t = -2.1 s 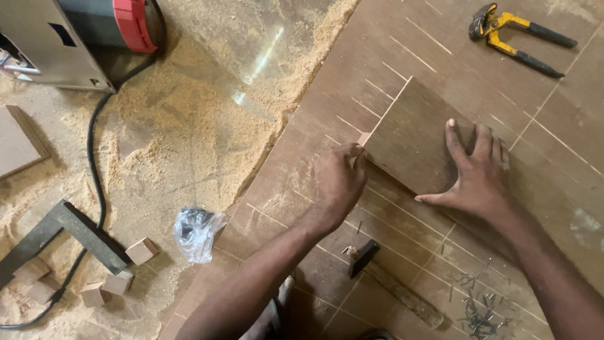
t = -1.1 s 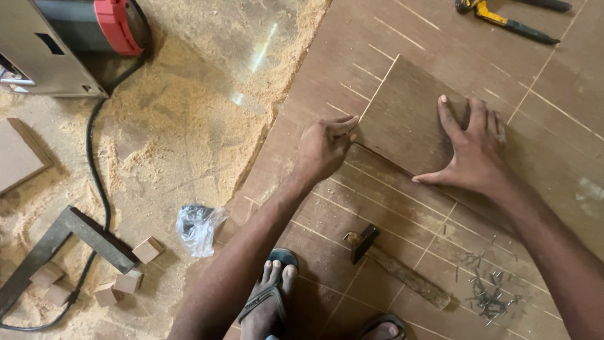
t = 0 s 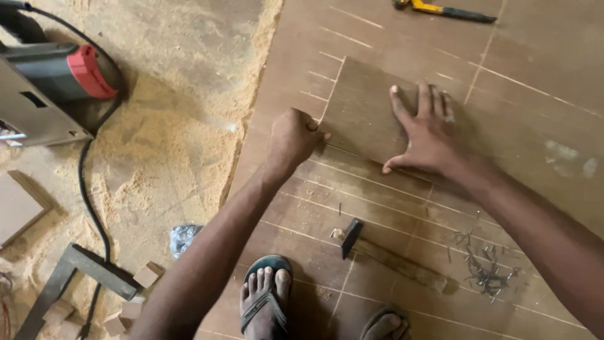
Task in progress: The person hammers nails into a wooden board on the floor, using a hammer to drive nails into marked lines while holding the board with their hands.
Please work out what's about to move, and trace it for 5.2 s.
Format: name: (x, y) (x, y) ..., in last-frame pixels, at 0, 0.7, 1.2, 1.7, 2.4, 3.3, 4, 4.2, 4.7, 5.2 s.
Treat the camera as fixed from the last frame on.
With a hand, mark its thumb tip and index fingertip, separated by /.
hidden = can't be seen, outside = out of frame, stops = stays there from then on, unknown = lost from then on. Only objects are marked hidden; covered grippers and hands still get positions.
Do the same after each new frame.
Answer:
wooden-handled hammer: (385, 257) (378, 248) (381, 252) (452, 222) (432, 191) (460, 182) (452, 182) stops
left hand: (329, 136)/(317, 141) (322, 132)/(316, 128) (328, 133)/(313, 127) (324, 130)/(319, 130) (328, 133)/(316, 128) (327, 132)/(313, 125) (328, 134)/(315, 133) (329, 133)/(315, 132) (330, 131)/(313, 131) (329, 133)/(312, 127)
right hand: (385, 173)/(392, 89) (372, 255)/(391, 235) (388, 266)/(391, 257) (452, 261)/(438, 227) (426, 227)/(433, 205) (460, 215)/(474, 199) (451, 216)/(465, 206) stops

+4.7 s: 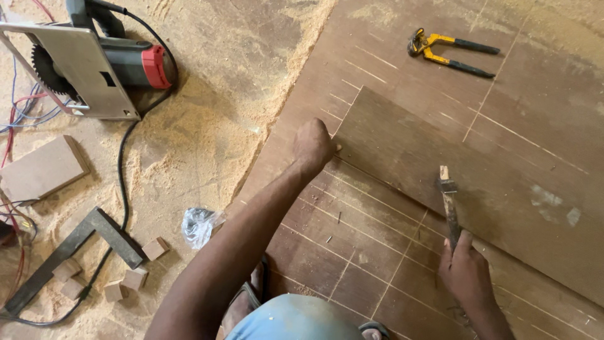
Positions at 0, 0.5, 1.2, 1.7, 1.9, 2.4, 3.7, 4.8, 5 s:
wooden-handled hammer: (450, 210) (449, 209) (398, 204) (372, 179) (376, 177) (403, 176) (392, 189) (368, 201) (369, 200)
left hand: (339, 146)/(325, 144) (339, 147)/(325, 141) (335, 146)/(327, 142) (335, 155)/(327, 151) (336, 151)/(328, 143) (334, 157)/(325, 152) (334, 147)/(351, 132) stops
right hand: (447, 242)/(458, 238) (444, 239)/(458, 233) (399, 247)/(409, 219) (381, 221)/(381, 190) (385, 222)/(387, 187) (403, 220)/(412, 188) (385, 232)/(402, 199) (407, 223)/(373, 213) (407, 225)/(374, 213)

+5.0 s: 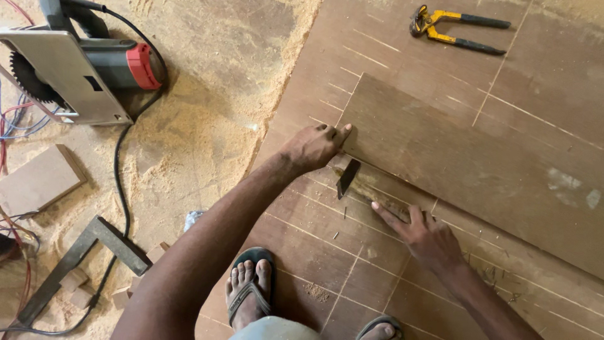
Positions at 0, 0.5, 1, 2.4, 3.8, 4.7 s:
wooden-handled hammer: (373, 195) (389, 201) (380, 182) (365, 208) (396, 205) (404, 202)
left hand: (337, 143)/(351, 124) (336, 148)/(349, 124) (335, 145)/(347, 124) (321, 150)/(348, 125) (321, 147)/(349, 124) (342, 161)/(345, 125)
right hand: (414, 219)/(379, 209) (392, 233)/(398, 207) (383, 220)/(393, 190) (407, 228)/(374, 221) (390, 230)/(405, 217) (397, 245)/(416, 211)

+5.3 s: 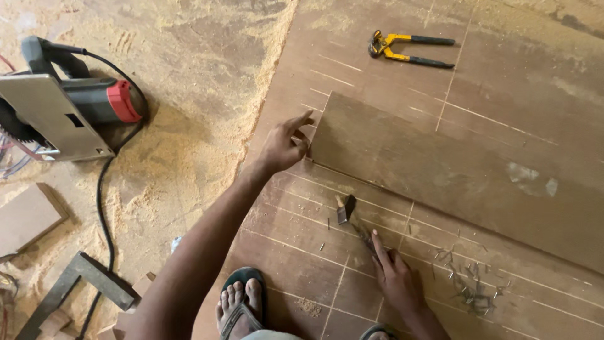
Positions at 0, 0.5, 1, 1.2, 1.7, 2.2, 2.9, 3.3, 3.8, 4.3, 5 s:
wooden-handled hammer: (361, 231) (360, 235) (360, 234) (360, 234) (360, 233) (360, 233) (359, 214) (355, 198) (348, 223) (357, 204) (423, 204)
small wooden block: (309, 155) (308, 157) (307, 150) (307, 150) (304, 159) (306, 167) hidden hidden hidden hidden hidden
left hand: (301, 144)/(313, 112) (313, 163)/(318, 123) (296, 141)/(311, 134) (294, 143)/(298, 131) (284, 161)/(281, 165) (286, 169)/(286, 169) (331, 126)/(327, 138) (334, 127)/(332, 128) (333, 127)/(331, 130) stops
right hand: (375, 262)/(375, 234) (376, 261)/(374, 234) (378, 260)/(374, 232) (378, 260)/(375, 231) (379, 260)/(374, 231) (378, 262)/(375, 232) (386, 227)/(386, 211) (390, 209)/(393, 211) (384, 222)/(387, 221) (381, 206)/(400, 207) (378, 230)/(381, 221)

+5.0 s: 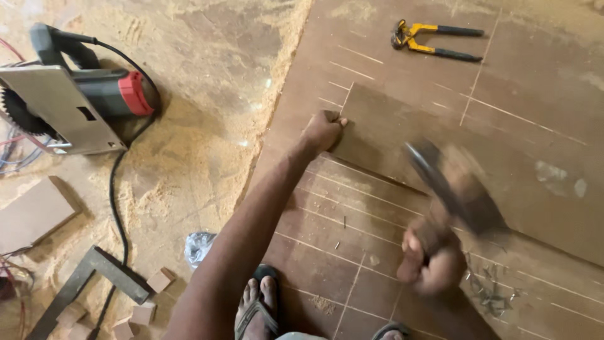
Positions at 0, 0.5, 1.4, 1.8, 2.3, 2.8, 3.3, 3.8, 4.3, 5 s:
wooden-handled hammer: (444, 208) (449, 209) (379, 199) (361, 219) (363, 203) (370, 198) (390, 231) (374, 235) (373, 234) (438, 286)
left hand: (346, 123)/(345, 130) (348, 124)/(344, 133) (345, 126)/(345, 132) (346, 129)/(339, 138) (347, 129)/(340, 136) (345, 129)/(339, 137) (350, 157)/(371, 142) (338, 149)/(363, 136) (350, 132)/(339, 120) (345, 214)/(340, 202)
right hand: (395, 233)/(398, 223) (398, 226)/(404, 211) (387, 233)/(394, 224) (385, 237)/(393, 220) (380, 217)/(401, 218) (385, 220)/(405, 215) (399, 262)/(416, 264) (392, 255)/(405, 253) (379, 263)/(387, 268) (421, 315)/(414, 315)

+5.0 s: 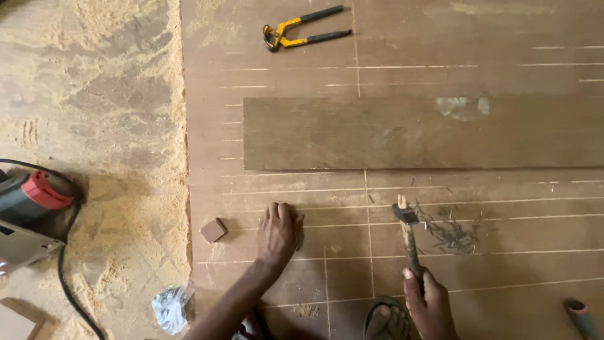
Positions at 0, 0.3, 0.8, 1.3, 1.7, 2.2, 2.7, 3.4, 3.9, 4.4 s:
wooden-handled hammer: (410, 241) (408, 234) (338, 228) (308, 200) (304, 199) (307, 191) (308, 194) (308, 198) (329, 211) (332, 210)
left hand: (298, 217)/(289, 209) (302, 205)/(299, 197) (260, 119)/(258, 139) (259, 123)/(269, 133) (260, 122)/(269, 139) (261, 126)/(263, 148) (260, 122)/(263, 136) (262, 123)/(263, 140) (270, 164)/(270, 142) (257, 165)/(270, 145)
right hand: (406, 276)/(402, 278) (406, 268)/(407, 274) (360, 239)/(365, 221) (328, 211)/(338, 191) (321, 209)/(334, 188) (330, 190)/(347, 191) (336, 191)/(345, 195) (331, 208)/(346, 198) (347, 227)/(360, 215) (350, 229)/(357, 221)

